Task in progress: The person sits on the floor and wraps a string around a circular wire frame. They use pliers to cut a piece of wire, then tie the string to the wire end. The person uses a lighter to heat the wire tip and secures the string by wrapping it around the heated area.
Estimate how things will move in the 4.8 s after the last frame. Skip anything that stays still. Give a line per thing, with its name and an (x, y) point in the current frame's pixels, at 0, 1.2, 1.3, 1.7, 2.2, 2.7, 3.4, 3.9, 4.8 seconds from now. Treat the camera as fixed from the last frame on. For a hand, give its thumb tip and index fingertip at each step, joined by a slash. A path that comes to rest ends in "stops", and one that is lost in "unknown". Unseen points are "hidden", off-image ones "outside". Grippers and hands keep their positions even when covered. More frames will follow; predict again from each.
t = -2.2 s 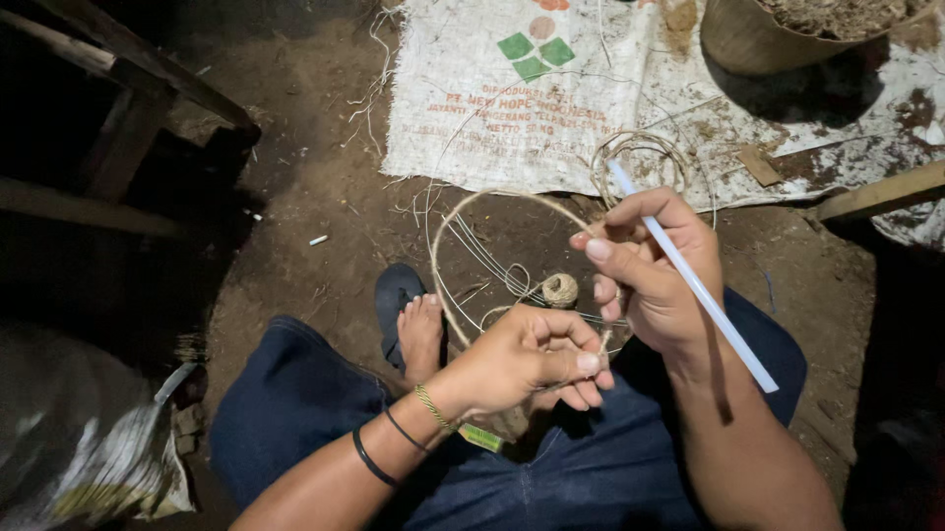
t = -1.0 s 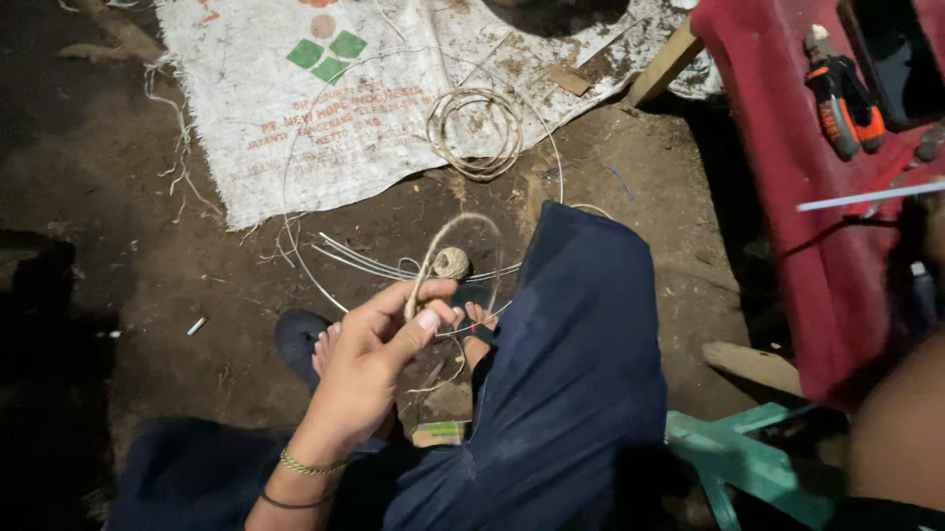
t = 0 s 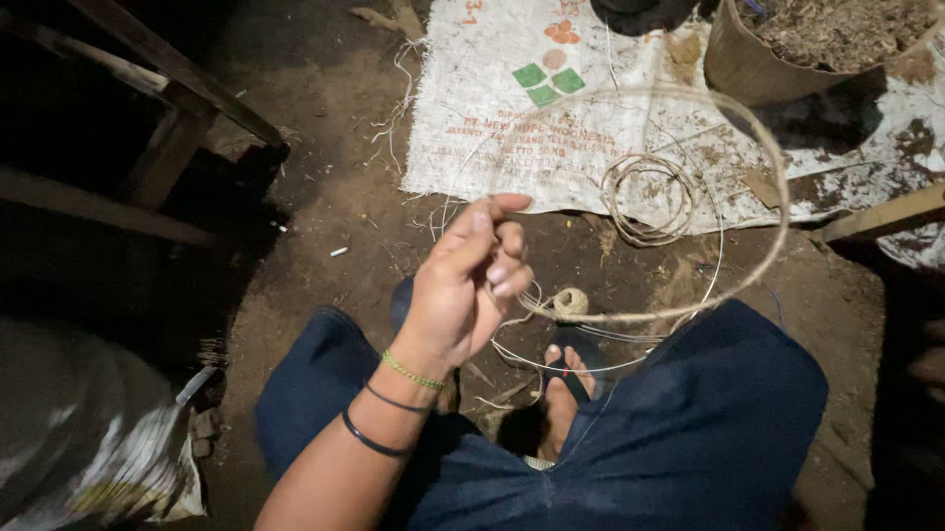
twine-wrapped wire hoop: (638, 204) (532, 207) (530, 203) (558, 239) (560, 241) (557, 293) (564, 272) (575, 293) (566, 291)
left hand: (483, 218)/(519, 207) (421, 187)/(425, 232) (413, 186)/(420, 224) (442, 204)/(486, 213) (456, 217)/(493, 208) (510, 235)/(529, 240) (489, 229)/(513, 237) (513, 239)/(525, 257) (530, 243)/(535, 265)

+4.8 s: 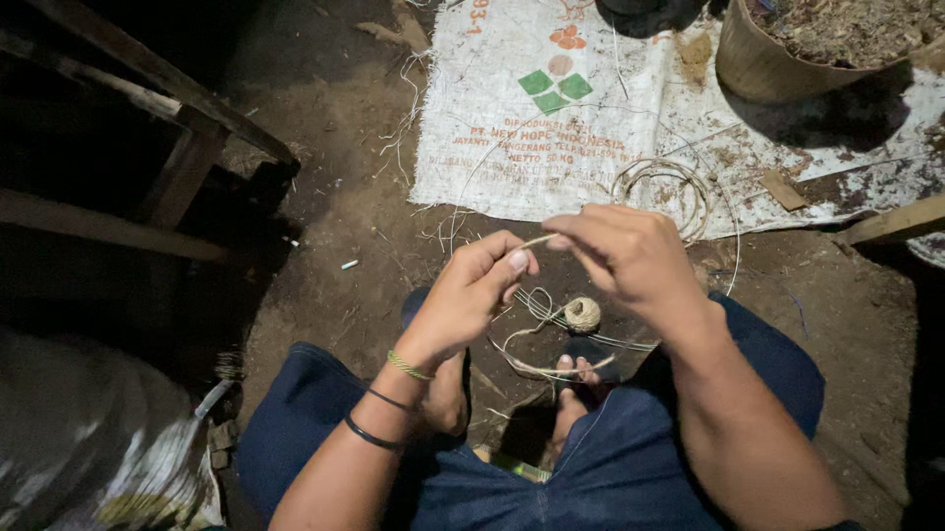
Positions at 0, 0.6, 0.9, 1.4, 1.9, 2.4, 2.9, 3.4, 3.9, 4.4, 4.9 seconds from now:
left hand: (528, 255)/(535, 277) (515, 249)/(524, 273) (508, 250)/(520, 275) (511, 241)/(526, 264) (529, 250)/(537, 275) (516, 253)/(527, 282) (505, 252)/(520, 277) (522, 246)/(537, 259) (510, 259)/(523, 272) (519, 256)/(527, 281) (500, 246)/(515, 269)
right hand: (559, 244)/(557, 230) (573, 226)/(568, 221) (595, 226)/(573, 213) (578, 217)/(574, 205) (558, 234)/(561, 233) (557, 228)/(559, 228) (577, 217)/(573, 209) (571, 225)/(572, 219) (586, 229)/(581, 223) (576, 226)/(572, 221) (565, 230)/(560, 218)

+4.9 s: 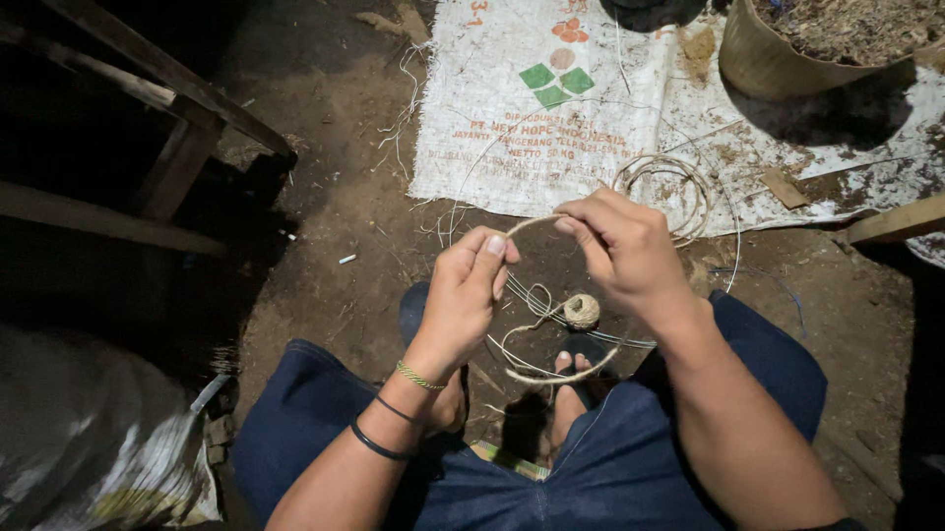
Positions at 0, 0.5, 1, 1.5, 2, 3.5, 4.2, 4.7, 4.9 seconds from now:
twine-wrapped wire hoop: (561, 299) (554, 295) (557, 292) (560, 297) (569, 280) (537, 215) (550, 219) (557, 246) (561, 250)
left hand: (501, 239)/(515, 262) (489, 237)/(506, 256) (513, 234)/(528, 245) (529, 239)/(540, 251) (500, 236)/(524, 242) (435, 188)/(447, 214) (453, 188)/(485, 193) (473, 212)/(500, 208) (474, 215)/(495, 207)
right hand: (567, 223)/(562, 211) (572, 229)/(568, 191) (570, 233)/(566, 226) (566, 228)/(567, 227) (591, 214)/(586, 209) (645, 170)/(616, 200) (658, 162)/(625, 192) (621, 186)/(596, 174) (625, 187)/(601, 178)

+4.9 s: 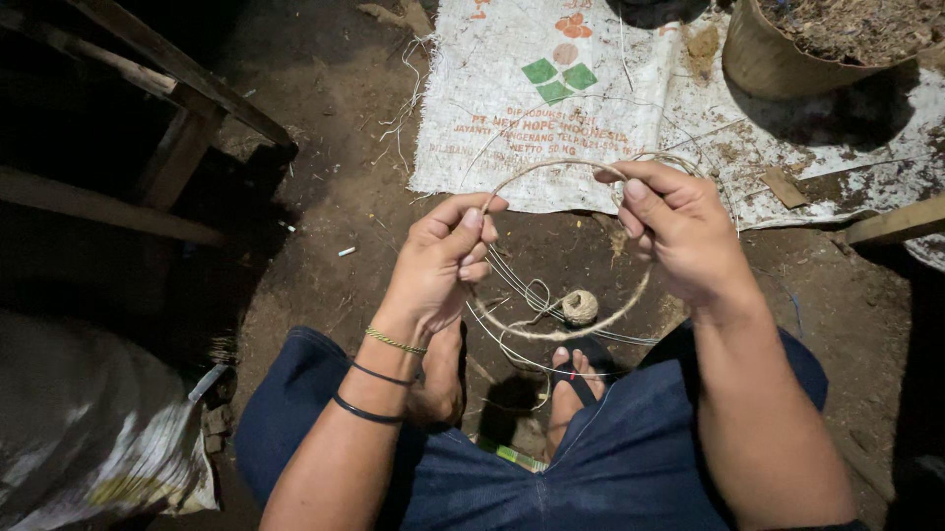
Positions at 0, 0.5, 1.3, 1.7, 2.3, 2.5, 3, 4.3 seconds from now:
twine-wrapped wire hoop: (563, 249) (541, 237) (547, 263) (557, 297) (563, 304) (560, 296) (575, 297) (561, 307)
left hand: (476, 213)/(497, 205) (455, 202)/(472, 207) (480, 223)/(491, 210) (514, 248)/(528, 251) (522, 257)/(532, 266) (510, 247)/(522, 257) (520, 247)/(535, 243) (529, 261)/(526, 272)
right hand: (628, 187)/(604, 178) (634, 184)/(602, 187) (598, 206)/(584, 177) (562, 257)/(539, 227) (564, 248)/(555, 236) (551, 237)/(557, 210) (565, 217)/(565, 210) (571, 258)/(545, 244)

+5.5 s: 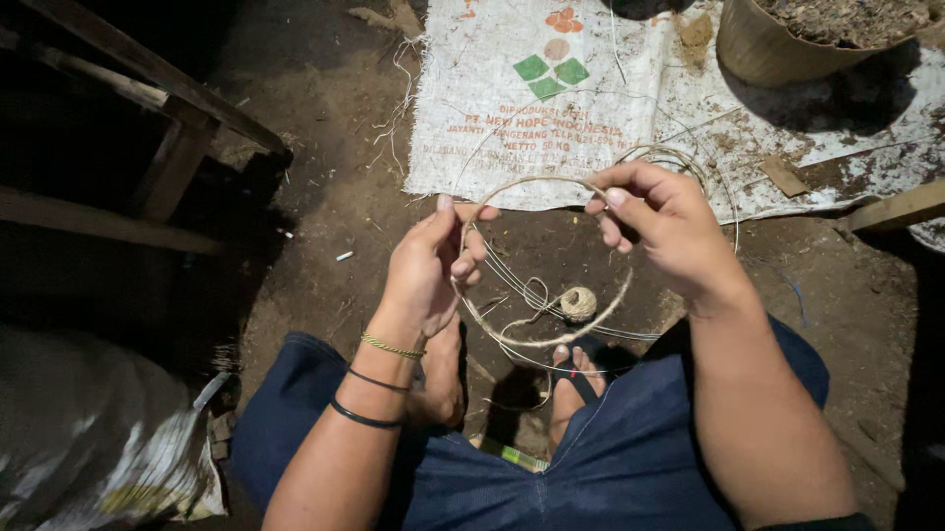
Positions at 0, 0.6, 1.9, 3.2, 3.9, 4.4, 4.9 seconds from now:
twine-wrapped wire hoop: (543, 261) (544, 258) (553, 218) (521, 195) (550, 215) (541, 208) (530, 224)
left hand: (444, 199)/(490, 214) (469, 213)/(484, 218) (460, 206)/(492, 217) (425, 197)/(444, 180) (453, 203)/(471, 191) (443, 197)/(459, 174) (436, 179)/(464, 171)
right hand: (609, 195)/(591, 185) (608, 189)/(586, 188) (657, 158)/(625, 145) (641, 167)/(605, 150) (641, 161)/(614, 150) (638, 168)/(608, 163) (613, 175)/(585, 172)

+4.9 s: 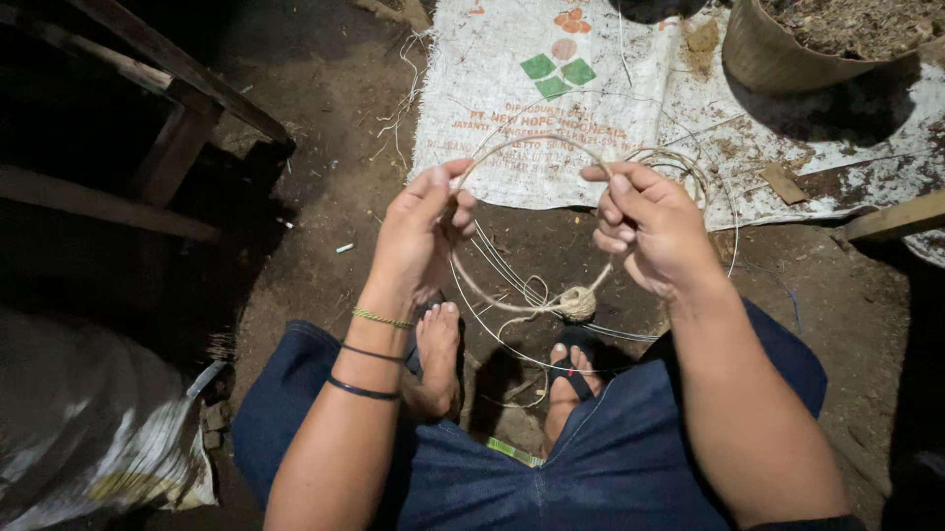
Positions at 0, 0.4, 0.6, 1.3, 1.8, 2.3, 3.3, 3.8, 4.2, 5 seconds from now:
twine-wrapped wire hoop: (533, 223) (532, 207) (535, 205) (517, 178) (494, 157) (495, 156) (537, 193) (562, 204) (567, 176) (586, 182)
left hand: (441, 175)/(469, 167) (450, 191)/(467, 176) (452, 192)/(468, 173) (432, 185)/(444, 165) (406, 178)/(416, 155) (405, 175)/(414, 152) (470, 223)/(473, 183) (485, 226)/(491, 186) (510, 232)/(510, 209) (509, 230)/(516, 197)
right hand: (617, 177)/(590, 173) (625, 182)/(598, 164) (620, 173)/(599, 165) (597, 183)/(586, 156) (550, 224)/(545, 216) (545, 226)/(544, 220) (630, 166)/(601, 161) (650, 148)/(628, 145) (662, 154)/(647, 145) (684, 141)/(663, 124)

